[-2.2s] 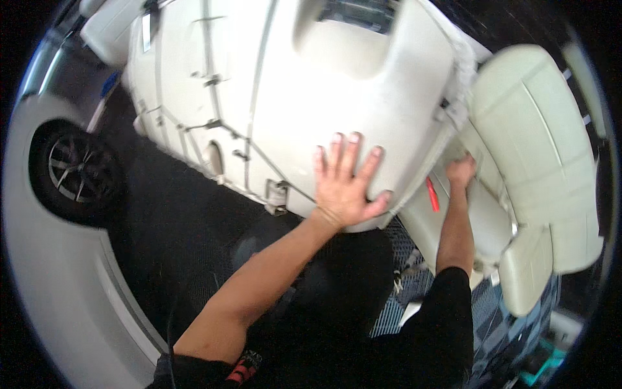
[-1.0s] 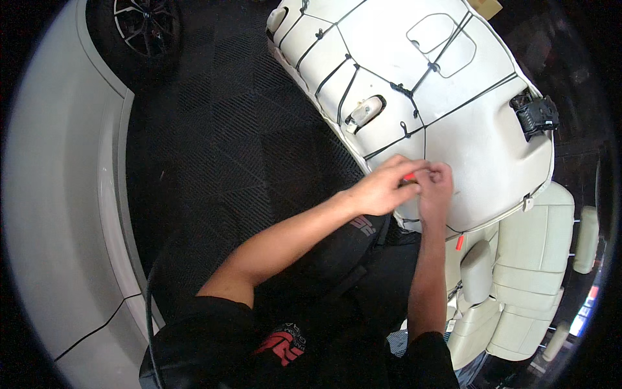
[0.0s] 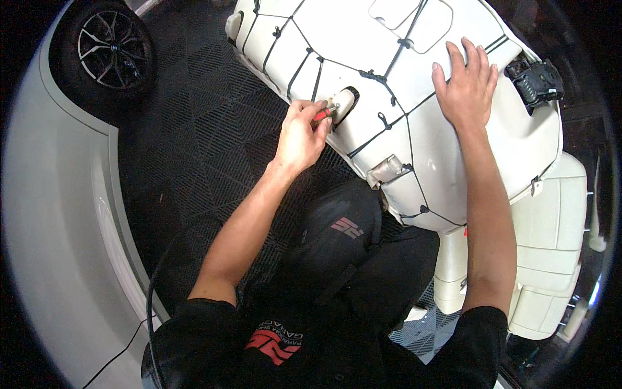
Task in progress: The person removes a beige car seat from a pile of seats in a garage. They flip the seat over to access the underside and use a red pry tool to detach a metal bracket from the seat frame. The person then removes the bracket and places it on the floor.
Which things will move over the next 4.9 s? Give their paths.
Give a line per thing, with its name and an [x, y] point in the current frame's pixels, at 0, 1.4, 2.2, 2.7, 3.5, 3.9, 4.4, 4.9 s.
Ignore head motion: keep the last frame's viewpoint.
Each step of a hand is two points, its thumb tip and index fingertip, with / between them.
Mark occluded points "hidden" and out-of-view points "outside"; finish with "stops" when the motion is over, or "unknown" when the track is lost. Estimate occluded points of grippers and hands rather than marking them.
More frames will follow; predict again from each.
short red-handled screwdriver: [323, 115] [331, 104] [334, 103] hidden hidden [336, 110] hidden hidden
left hand: [327, 122]/[323, 105] [335, 104]/[321, 107] [319, 109]/[319, 101] [333, 116]/[329, 111] [332, 111]/[326, 113] [344, 103]/[342, 113] [334, 113]/[329, 104] [337, 101]/[328, 109]
right hand: [442, 67]/[453, 45] [438, 69]/[446, 46] [438, 70]/[450, 48] [356, 108]/[346, 83] [351, 97]/[349, 92] [361, 116]/[359, 92] [458, 136]/[462, 121] [461, 142]/[464, 128]

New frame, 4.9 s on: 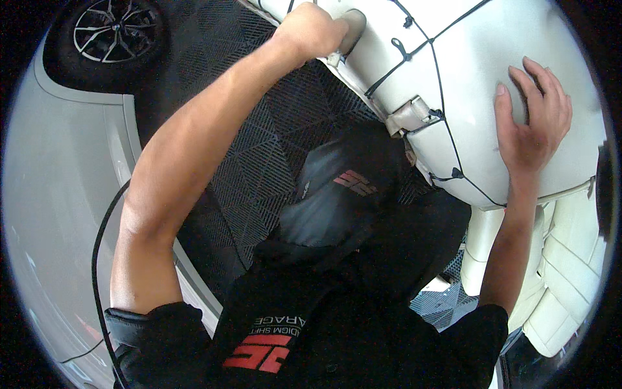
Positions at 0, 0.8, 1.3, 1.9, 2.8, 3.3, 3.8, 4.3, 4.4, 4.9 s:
left hand: [340, 28]/[333, 37] [338, 32]/[324, 27] [338, 28]/[327, 30] [328, 41]/[331, 27] [326, 39]/[326, 23] [338, 19]/[327, 41] [328, 34]/[324, 19] [334, 25]/[329, 35] [336, 21]/[333, 34] [326, 38]/[317, 22]
right hand: [512, 91]/[516, 71] [517, 102]/[516, 85] [519, 100]/[516, 87] [515, 99]/[516, 92] [516, 96]/[517, 87] [516, 98]/[517, 92] [517, 97]/[519, 91] [517, 104]/[519, 99] stops

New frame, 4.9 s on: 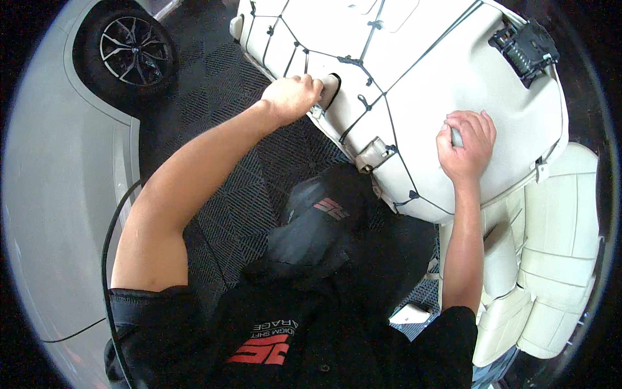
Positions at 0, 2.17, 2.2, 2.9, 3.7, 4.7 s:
left hand: [315, 97]/[310, 84] [325, 88]/[322, 80] [326, 92]/[325, 82] [326, 93]/[328, 89] [316, 94]/[314, 81] [327, 80]/[316, 97]
right hand: [453, 129]/[453, 123] [546, 73]/[559, 77] [547, 74]/[559, 77] [548, 79]/[565, 84] stops

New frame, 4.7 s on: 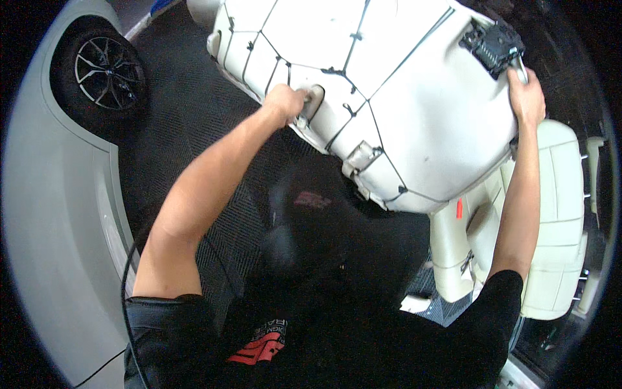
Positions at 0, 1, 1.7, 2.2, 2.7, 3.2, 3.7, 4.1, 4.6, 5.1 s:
short red-handled screwdriver: [304, 97] [303, 103] [303, 102] [304, 104] [301, 103] [302, 105] [299, 106] stops
left hand: [307, 92]/[297, 109] [302, 104]/[290, 101] [293, 110]/[289, 99] [303, 98]/[299, 112] [298, 109]/[285, 102] [298, 99]/[299, 116] [308, 79]/[285, 99] [293, 112]/[287, 102] [303, 95]/[284, 109] [293, 121]/[286, 111]
right hand: [512, 70]/[526, 70] [512, 72]/[526, 71] [509, 70]/[524, 68] [510, 72]/[526, 71] [509, 70]/[522, 68] [513, 69]/[531, 65] [313, 101]/[293, 100] [307, 91]/[292, 101] [312, 102]/[292, 96] [301, 99]/[290, 107]

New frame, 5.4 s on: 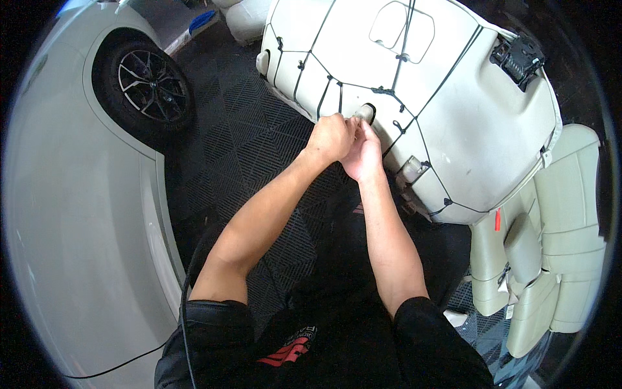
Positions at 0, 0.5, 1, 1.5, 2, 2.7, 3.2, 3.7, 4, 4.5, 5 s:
short red-handled screwdriver: [354, 126] [353, 125] [352, 124] [351, 123] [351, 128] [348, 124] [372, 154] [459, 188] [473, 174] [472, 186] [490, 194]
left hand: [354, 121]/[340, 130] [351, 132]/[341, 127] [351, 126]/[342, 130] [353, 125]/[339, 134] [353, 136]/[341, 127] [343, 113]/[337, 129] [361, 125]/[360, 120] [293, 207]/[296, 208] [296, 259]/[287, 258] [305, 263]/[283, 260] [309, 272]/[284, 260]
right hand: [369, 117]/[348, 120] [358, 114]/[347, 123] [362, 115]/[353, 121] [365, 120]/[351, 119] [362, 115]/[353, 120] [362, 119]/[352, 125] [380, 144]/[371, 149] [461, 168]/[452, 165] [476, 148]/[468, 147] [471, 162]/[467, 161] [494, 175]/[490, 170]

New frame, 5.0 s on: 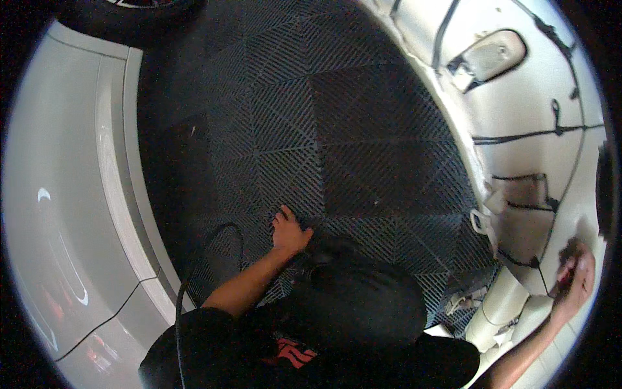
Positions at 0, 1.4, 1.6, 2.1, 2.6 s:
right hand: [582, 259]/[580, 244] [591, 248]/[584, 236] [591, 249]/[584, 239] [589, 246]/[587, 233] [590, 251]/[588, 235]

